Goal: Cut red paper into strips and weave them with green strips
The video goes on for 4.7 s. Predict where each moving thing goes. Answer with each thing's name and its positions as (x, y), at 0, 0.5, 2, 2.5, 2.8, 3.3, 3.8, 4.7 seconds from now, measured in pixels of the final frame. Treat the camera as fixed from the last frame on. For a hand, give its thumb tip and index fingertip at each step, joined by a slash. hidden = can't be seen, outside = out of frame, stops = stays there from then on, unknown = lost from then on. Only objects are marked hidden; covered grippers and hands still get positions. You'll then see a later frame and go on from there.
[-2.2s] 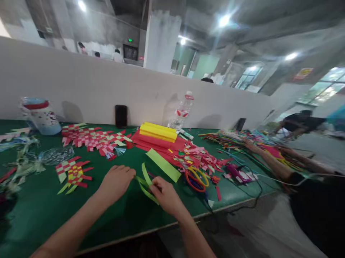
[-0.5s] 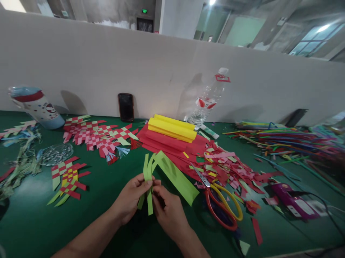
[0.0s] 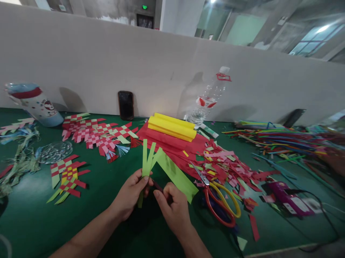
bunch of green paper strips: (146, 171) (145, 165) (138, 172) stops
red and yellow handled scissors: (213, 193) (212, 192) (164, 185) stops
folded yellow paper: (172, 127) (172, 127) (172, 127) (172, 127) (172, 127) (167, 126) (166, 131) (169, 134)
left hand: (152, 176)/(152, 174) (149, 174)/(148, 170) (125, 223)/(136, 212) (120, 225)/(131, 214) (114, 195)/(123, 189) (90, 142)/(95, 140) (71, 125)/(73, 124) (100, 162)/(105, 161)
right hand: (157, 190)/(167, 202) (211, 209)/(209, 209) unknown

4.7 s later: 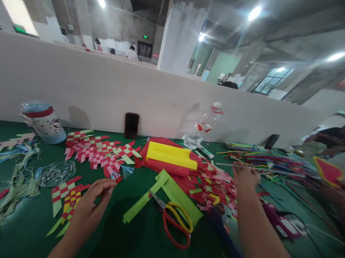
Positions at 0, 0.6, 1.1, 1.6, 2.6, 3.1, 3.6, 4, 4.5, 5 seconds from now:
bunch of green paper strips: (144, 199) (144, 199) (144, 199) (144, 199) (144, 199) (147, 198) (148, 200) (148, 201) (133, 208) (135, 241)
red and yellow handled scissors: (170, 214) (170, 214) (170, 214) (170, 214) (170, 216) (180, 216) outside (182, 257) outside outside
left hand: (111, 189)/(114, 186) (115, 198)/(120, 196) (118, 197)/(125, 199) (119, 197)/(125, 200) (120, 210)/(127, 204) (135, 211)/(134, 200) unknown

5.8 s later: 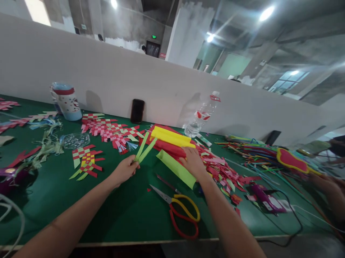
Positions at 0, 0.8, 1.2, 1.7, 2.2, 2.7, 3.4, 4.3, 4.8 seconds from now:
bunch of green paper strips: (141, 154) (141, 157) (139, 156) (149, 157) (178, 155) stops
red and yellow handled scissors: (177, 208) (177, 208) (177, 208) (177, 208) (177, 208) (171, 200) (181, 182) (185, 186) (185, 186)
folded red paper sheet: (171, 148) (176, 137) (181, 137) (211, 137) (209, 188) (131, 183) (116, 194) (129, 209) (133, 202)
left hand: (142, 163)/(136, 166) (141, 162)/(136, 166) (141, 162)/(137, 166) (149, 162)/(146, 165) (177, 150)/(175, 143) (139, 183)/(137, 175) (121, 196)/(112, 169) (113, 198)/(133, 184) (102, 203)/(112, 201)
right hand: (181, 158)/(180, 149) (186, 142)/(189, 139) (191, 140)/(192, 139) (213, 155)/(211, 158) (216, 208)/(213, 204) (171, 208)/(168, 196) (179, 183)/(179, 177) (153, 208)/(138, 201) (142, 214)/(136, 208)

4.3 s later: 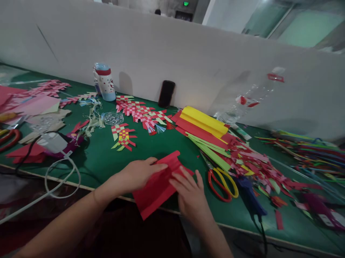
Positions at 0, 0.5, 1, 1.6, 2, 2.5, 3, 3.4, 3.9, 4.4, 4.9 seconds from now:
folded red paper sheet: (161, 183) (166, 179) (168, 171) (165, 170) (165, 175) (165, 176) (164, 174) (164, 170) (164, 172) (161, 182) (168, 177)
left hand: (147, 171)/(165, 164) (143, 173)/(150, 174) (151, 198)/(158, 180) (149, 197)/(158, 179) (151, 192)/(155, 174) (143, 181)/(145, 180) (143, 178)/(145, 179) (139, 170)/(142, 167) (147, 164)/(152, 164) (151, 163)/(162, 155) (152, 168)/(159, 167)
right hand: (184, 189)/(169, 179) (173, 191)/(167, 185) (163, 183)/(153, 172) (168, 162)/(168, 151) (176, 193)/(175, 179) (181, 195)/(177, 190) (175, 193)/(174, 186) (180, 185)/(178, 185) (181, 187)/(177, 187) (185, 193)/(179, 191) (200, 179)/(186, 170)

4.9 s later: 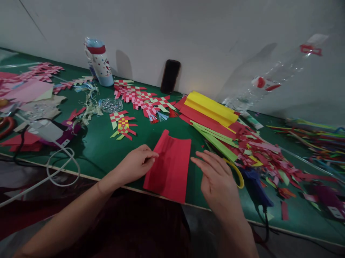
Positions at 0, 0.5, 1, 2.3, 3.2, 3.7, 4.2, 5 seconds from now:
folded red paper sheet: (169, 167) (165, 157) (166, 167) (165, 170) (166, 165) (165, 169) (166, 156) (167, 156)
left hand: (152, 159)/(160, 158) (153, 169)/(161, 165) (146, 175)/(145, 176) (140, 169)/(143, 171) (143, 164)/(146, 162) (136, 165)/(142, 168) (138, 167)/(146, 170) (144, 181)/(145, 167)
right hand: (204, 171)/(190, 161) (174, 178)/(169, 166) (175, 183)/(172, 174) (179, 181)/(176, 176) (181, 177)/(177, 172) (194, 182)/(188, 180) (181, 158)/(179, 148) (163, 181)/(162, 177)

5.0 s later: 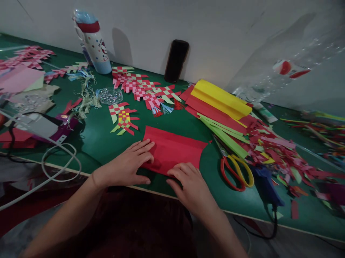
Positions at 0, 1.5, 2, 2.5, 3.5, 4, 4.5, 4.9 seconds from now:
folded red paper sheet: (172, 153) (173, 156) (173, 157) (173, 156) (171, 161) (170, 164) stops
left hand: (148, 179)/(149, 165) (144, 174)/(139, 174) (147, 172)/(139, 172) (148, 170)/(140, 173) (148, 170)/(147, 172) (152, 172)/(143, 174) (151, 169)/(142, 173) (151, 168)/(144, 172)
right hand: (169, 179)/(167, 176) (183, 185)/(183, 185) (185, 183)/(187, 189) (186, 181)/(189, 188) (181, 184)/(183, 188) (182, 183)/(182, 186) stops

